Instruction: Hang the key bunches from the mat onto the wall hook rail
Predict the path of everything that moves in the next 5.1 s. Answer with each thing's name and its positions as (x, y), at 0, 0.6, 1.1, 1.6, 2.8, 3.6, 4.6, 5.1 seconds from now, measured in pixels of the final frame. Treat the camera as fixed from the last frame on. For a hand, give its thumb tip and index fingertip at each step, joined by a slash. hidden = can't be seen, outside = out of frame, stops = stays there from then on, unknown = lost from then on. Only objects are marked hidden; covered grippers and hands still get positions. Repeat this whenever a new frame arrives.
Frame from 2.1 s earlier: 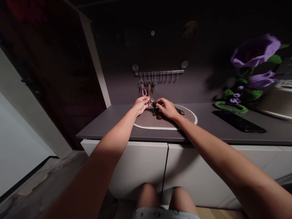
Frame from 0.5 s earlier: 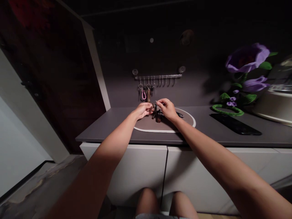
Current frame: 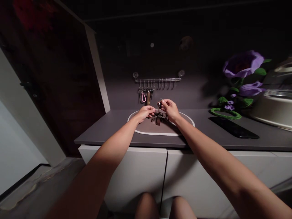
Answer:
key bunch with black key and slim tag: (159, 108) (166, 97) (162, 90) (159, 91) (160, 95) stops
right hand: (162, 100)/(162, 103) (165, 89)/(165, 91) (162, 84)/(162, 85) (162, 85)/(162, 85) (161, 90)/(161, 89) (163, 115)/(162, 115) (162, 111)/(161, 112) (160, 109)/(162, 110)

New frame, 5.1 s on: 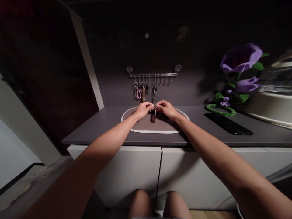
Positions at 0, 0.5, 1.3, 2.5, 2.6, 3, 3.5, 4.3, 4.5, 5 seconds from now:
small silver key bunch: (155, 109) (155, 107) (158, 88) stops
right hand: (156, 105)/(157, 106) (156, 103)/(158, 104) (160, 84)/(163, 85) (160, 83)/(161, 83) (160, 84)/(161, 84) (159, 85)/(161, 85) (160, 89)/(162, 86) (158, 110)/(158, 110) (158, 111)/(158, 112) (158, 109)/(157, 109)

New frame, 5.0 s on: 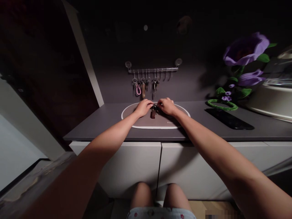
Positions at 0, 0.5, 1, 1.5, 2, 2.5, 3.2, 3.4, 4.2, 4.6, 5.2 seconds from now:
key bunch with brown leather fob: (154, 112) (153, 111) (153, 109) (151, 106) (154, 107) (159, 98) (166, 85) (165, 84) (164, 86) stops
left hand: (152, 105)/(154, 105) (152, 101)/(154, 102) (152, 99)/(153, 100) (152, 96)/(152, 97) (154, 98)/(154, 98) (154, 100)/(154, 101) (154, 102)/(155, 104) stops
right hand: (158, 105)/(157, 105) (156, 101)/(155, 101) (156, 98)/(155, 98) (154, 98)/(155, 99) (158, 94)/(158, 96) (163, 88)/(163, 91) (168, 76)/(168, 77) (168, 74)/(167, 74) (165, 78)/(166, 78) (164, 81)/(164, 81) (166, 87)/(168, 86)

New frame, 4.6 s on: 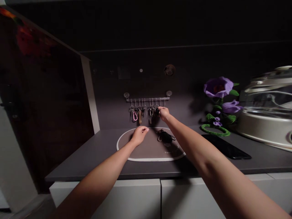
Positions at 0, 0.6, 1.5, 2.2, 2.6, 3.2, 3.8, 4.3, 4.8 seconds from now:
key bunch with black-green car fob and carabiner: (166, 137) (166, 137) (166, 137) (165, 136) (165, 133) (162, 131) (159, 130) (158, 129) (160, 128)
left hand: (148, 129)/(149, 131) (148, 130)/(150, 131) (159, 130)/(161, 130) (160, 131)/(162, 132) (163, 128)/(162, 127) (160, 125)/(161, 124) (154, 123)/(156, 124) (153, 122)/(154, 123) (154, 123)/(157, 122)
right hand: (158, 109)/(158, 108) (160, 114)/(161, 114) (165, 130)/(166, 131) (165, 131)/(166, 132) (166, 124)/(167, 126) (166, 122)/(166, 123) (164, 125)/(163, 124) (162, 130)/(162, 127) (167, 121)/(167, 123)

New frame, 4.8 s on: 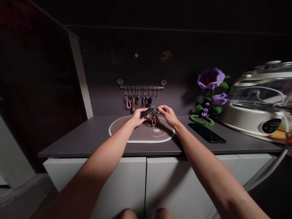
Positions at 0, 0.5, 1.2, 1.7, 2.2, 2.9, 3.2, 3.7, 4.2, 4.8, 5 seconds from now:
key bunch with black-green car fob and carabiner: (151, 114) (157, 116) (156, 100) (155, 99) (155, 101) stops
left hand: (147, 110)/(149, 109) (152, 114)/(154, 115) (149, 112)/(151, 114) (148, 111)/(150, 114) (148, 111)/(149, 113) (147, 112)/(148, 114) (146, 112)/(148, 114) (147, 114)/(148, 116) (147, 117)/(148, 118) stops
right hand: (158, 108)/(158, 110) (160, 105)/(160, 108) (158, 89)/(159, 94) (158, 90)/(157, 93) (157, 93)/(157, 95) (157, 94)/(157, 96) (159, 96)/(159, 97) (155, 111)/(155, 111) (150, 122)/(152, 121) (151, 119)/(151, 120) (151, 117)/(151, 118)

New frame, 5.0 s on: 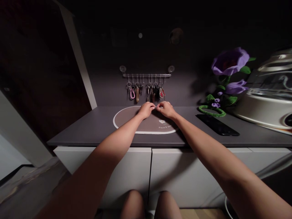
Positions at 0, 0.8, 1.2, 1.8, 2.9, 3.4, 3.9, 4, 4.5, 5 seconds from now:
small key bunch with red tag: (156, 108) (155, 106) (157, 105) (167, 90) (168, 90) (166, 89) stops
left hand: (154, 108)/(155, 108) (153, 102)/(154, 103) (156, 101)/(156, 101) (155, 103)/(157, 105) (155, 104)/(156, 106) (157, 101)/(148, 87) (138, 129)/(126, 100) (138, 132)/(126, 103) (133, 102)/(125, 94) (137, 85)/(137, 88)
right hand: (157, 108)/(157, 109) (156, 103)/(157, 103) (158, 101)/(159, 102) (167, 87)/(168, 88) (167, 87)/(167, 86) (166, 89)/(170, 82) (158, 124)/(165, 99) (157, 127)/(164, 102) (168, 93)/(171, 88) (161, 84)/(160, 89)

